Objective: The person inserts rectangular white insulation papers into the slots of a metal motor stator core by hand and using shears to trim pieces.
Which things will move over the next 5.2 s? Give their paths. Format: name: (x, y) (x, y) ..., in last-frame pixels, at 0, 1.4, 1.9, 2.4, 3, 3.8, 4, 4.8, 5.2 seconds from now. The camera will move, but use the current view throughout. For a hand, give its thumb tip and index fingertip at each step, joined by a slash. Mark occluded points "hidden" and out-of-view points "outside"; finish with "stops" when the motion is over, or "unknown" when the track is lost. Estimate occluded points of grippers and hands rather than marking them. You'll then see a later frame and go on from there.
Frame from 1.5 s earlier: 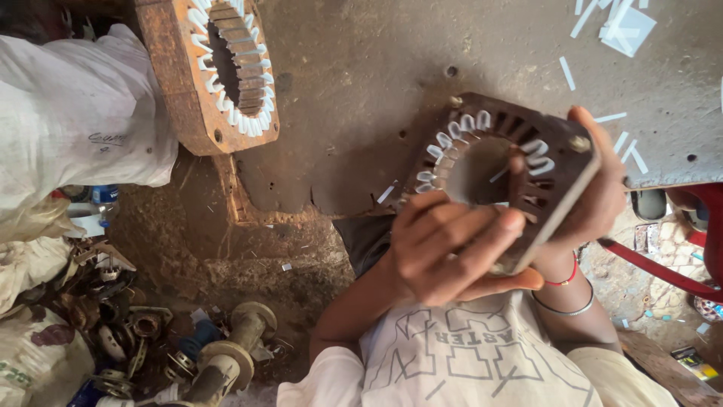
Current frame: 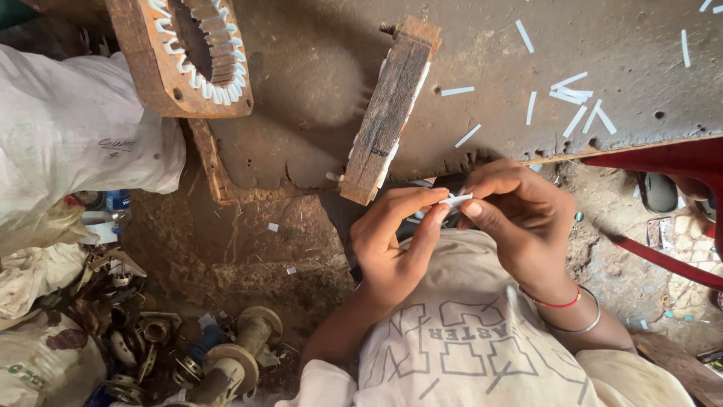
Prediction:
rusty stator core, partly lined with white paper: (390, 111) (397, 105) (389, 116) (393, 116) (447, 129) (444, 81) (444, 63) (428, 56) (427, 68)
white insulation paper piece: hidden hidden hidden hidden hidden hidden hidden (506, 142) (451, 192)
left hand: (440, 208)/(437, 190) (405, 167)/(357, 110) (392, 181)/(356, 105) (394, 174)/(344, 100) (422, 182)/(402, 151) (455, 160)/(441, 105) (461, 111)/(463, 72) (408, 100)/(346, 26) (434, 205)/(424, 188)
right hand: (468, 204)/(471, 193) (424, 134)/(420, 128) (415, 119)/(443, 118) (417, 121)/(445, 122) (482, 92)/(521, 94) (602, 26)/(630, 1) (632, 3)/outside (533, 138)/(543, 150) (467, 197)/(478, 203)

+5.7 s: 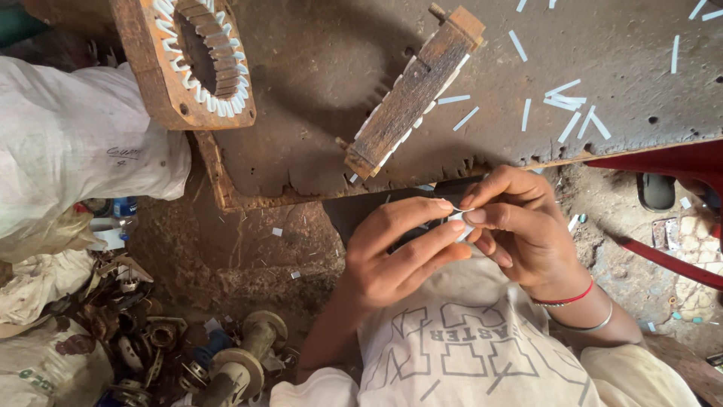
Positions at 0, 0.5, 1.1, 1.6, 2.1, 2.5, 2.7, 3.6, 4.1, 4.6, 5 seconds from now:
rusty stator core, partly lined with white paper: (413, 93) (413, 93) (413, 93) (413, 93) (413, 93) (413, 93) (413, 93) (425, 81) (419, 72) (424, 76) (423, 89)
white insulation paper piece: (460, 224) (451, 231) (453, 235) (439, 237) (441, 214) hidden hidden hidden hidden hidden hidden
left hand: (466, 251)/(458, 222) (459, 257)/(450, 229) (448, 252)/(438, 229) (414, 236)/(411, 230) (432, 216)/(425, 206) (347, 222)/(327, 153) (381, 198)/(356, 99) (436, 181)/(375, 86) (437, 165)/(379, 82) (432, 174)/(385, 86) (424, 167)/(372, 92)
right hand: (480, 212)/(481, 206) (474, 227)/(466, 214) (474, 229)/(458, 221) (465, 229)/(467, 241) (441, 229)/(454, 195) (442, 136)/(444, 131) (446, 127)/(451, 128) (451, 113)/(471, 118) (452, 108)/(474, 111) (438, 121)/(457, 124) (564, 8)/outside

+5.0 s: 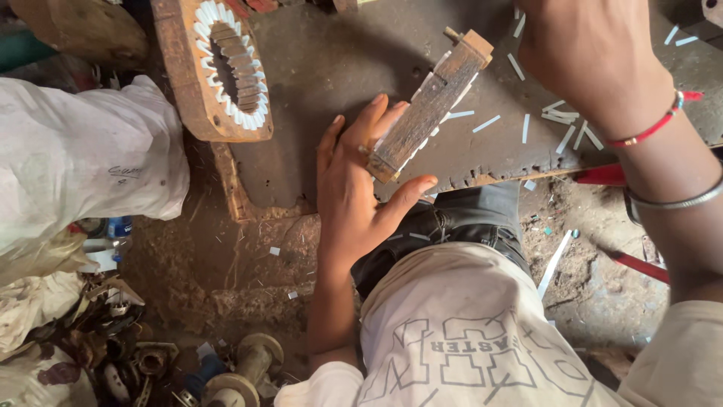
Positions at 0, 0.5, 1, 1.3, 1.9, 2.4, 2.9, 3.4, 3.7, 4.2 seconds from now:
rusty stator core, partly lined with white paper: (429, 106) (429, 106) (429, 106) (429, 106) (429, 106) (437, 100) (438, 101) (438, 101) (437, 106) (486, 124)
white insulation paper piece: hidden hidden (465, 220) (469, 219) (449, 142) (443, 129) hidden hidden hidden hidden
left hand: (432, 180)/(384, 111) (358, 214)/(332, 194) (447, 219)/(449, 205) (461, 235)/(467, 223) (384, 221)/(379, 208) (405, 84)/(418, 82) (404, 84)/(419, 81) (405, 90)/(419, 79) (405, 96)/(415, 81) (481, 186)/(463, 139)
right hand: (556, 39)/(524, 19) (465, 173)/(485, 109) (470, 220)/(476, 206) (483, 220)/(479, 213) (462, 157)/(470, 147) (448, 133)/(473, 126) (460, 110)/(482, 117) (469, 102)/(482, 106) (463, 108)/(488, 118) (486, 115)/(519, 106)

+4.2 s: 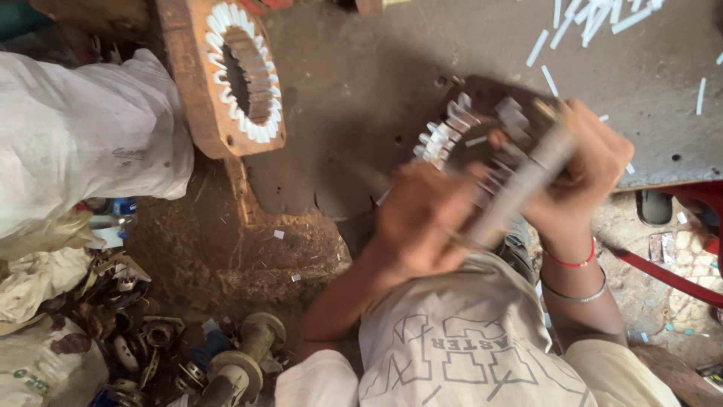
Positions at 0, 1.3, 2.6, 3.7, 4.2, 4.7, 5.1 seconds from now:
rusty stator core, partly lined with white paper: (497, 158) (437, 127) (438, 134) (438, 134) (438, 134) (430, 126) (430, 130)
white insulation paper piece: hidden hidden (487, 240) (459, 261) (449, 148) (446, 140) hidden
left hand: (488, 223)/(471, 174) (431, 185)/(389, 127) (460, 245)/(468, 232) (454, 259)/(441, 251) (371, 111)/(386, 92) (407, 106)/(421, 97) (404, 107)/(424, 96)
right hand: (496, 138)/(532, 131) (497, 140)/(519, 138) (493, 236)/(509, 222) (458, 279)/(468, 248) (474, 153)/(467, 156) (457, 144)/(471, 144) (464, 126)/(484, 136)

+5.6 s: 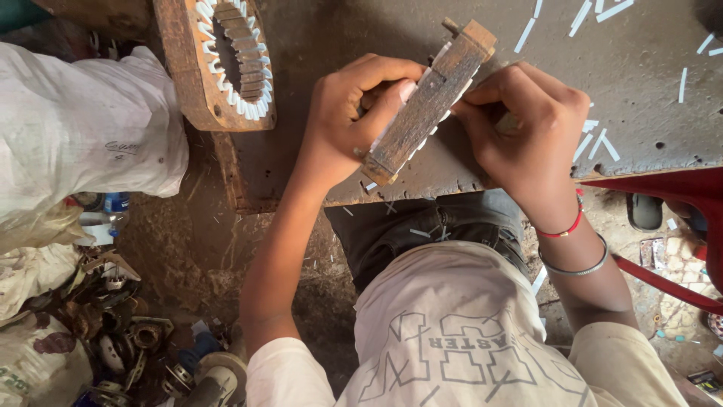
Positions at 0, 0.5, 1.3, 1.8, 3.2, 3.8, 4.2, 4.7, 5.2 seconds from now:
rusty stator core, partly lined with white paper: (427, 103) (421, 92) (426, 117) (424, 127) (424, 127) (430, 114) (429, 109) (426, 115) (433, 111)
white insulation paper piece: hidden hidden (485, 183) (466, 233) (434, 143) hidden hidden hidden hidden
left hand: (404, 83)/(418, 71) (379, 81)/(396, 76) (411, 92)/(407, 106) (446, 240)/(443, 226) (385, 89)/(398, 82) (400, 91)/(416, 87) (393, 90)/(405, 92) (386, 94)/(398, 95) (388, 86)/(407, 73)
right hand: (466, 106)/(481, 107) (501, 102)/(507, 102) (505, 184)/(497, 179) (479, 221)/(482, 208) (445, 142)/(449, 137) (458, 121)/(480, 129) (455, 124)/(482, 128) (464, 125)/(478, 130) (461, 127)/(469, 124)

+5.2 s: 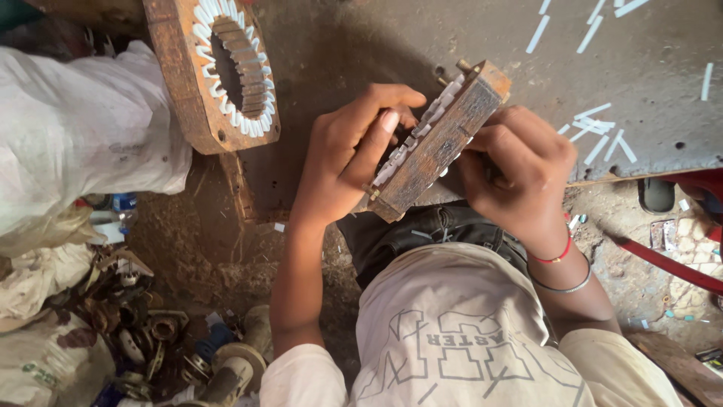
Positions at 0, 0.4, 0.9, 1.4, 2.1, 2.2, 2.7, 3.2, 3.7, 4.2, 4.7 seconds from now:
white insulation paper piece: hidden hidden hidden (508, 253) (546, 169) (550, 165) (559, 183) (693, 234) (677, 135) (687, 101) (642, 63)
large metal shears: hidden hidden hidden hidden hidden hidden hidden (714, 286) (593, 197) (650, 227) (632, 239)
left hand: (392, 112)/(410, 96) (392, 101)/(412, 91) (387, 97)/(410, 81) (487, 270)/(484, 245) (534, 164)/(542, 140) (537, 167)/(548, 139) (544, 183)/(547, 171) (681, 216)/(684, 211) (668, 137)/(669, 139) (692, 97)/(692, 100) (661, 85)/(667, 68)
right hand: (466, 146)/(474, 145) (449, 145)/(456, 140) (448, 158)/(443, 138) (519, 255)/(545, 242) outside outside outside outside (584, 243)/(582, 222) (573, 291)/(587, 247) (608, 335)/(675, 241)

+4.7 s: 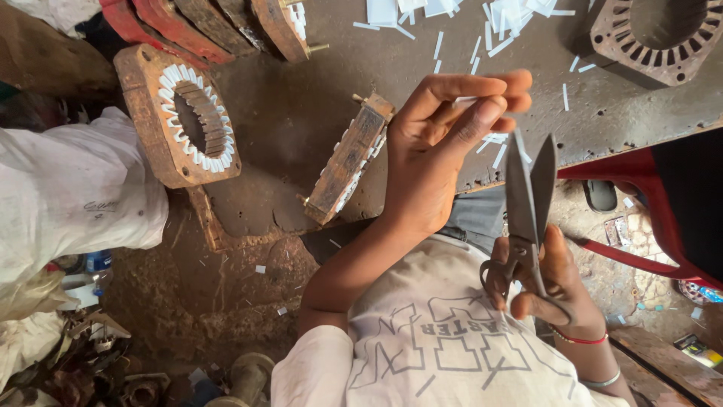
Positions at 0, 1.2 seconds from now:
white insulation paper piece: (472, 101) (541, 151)
large metal shears: (526, 232) (542, 246)
left hand: (487, 115)/(491, 102) (525, 154)/(532, 139)
right hand: (524, 317)/(554, 229) (543, 311)/(564, 241)

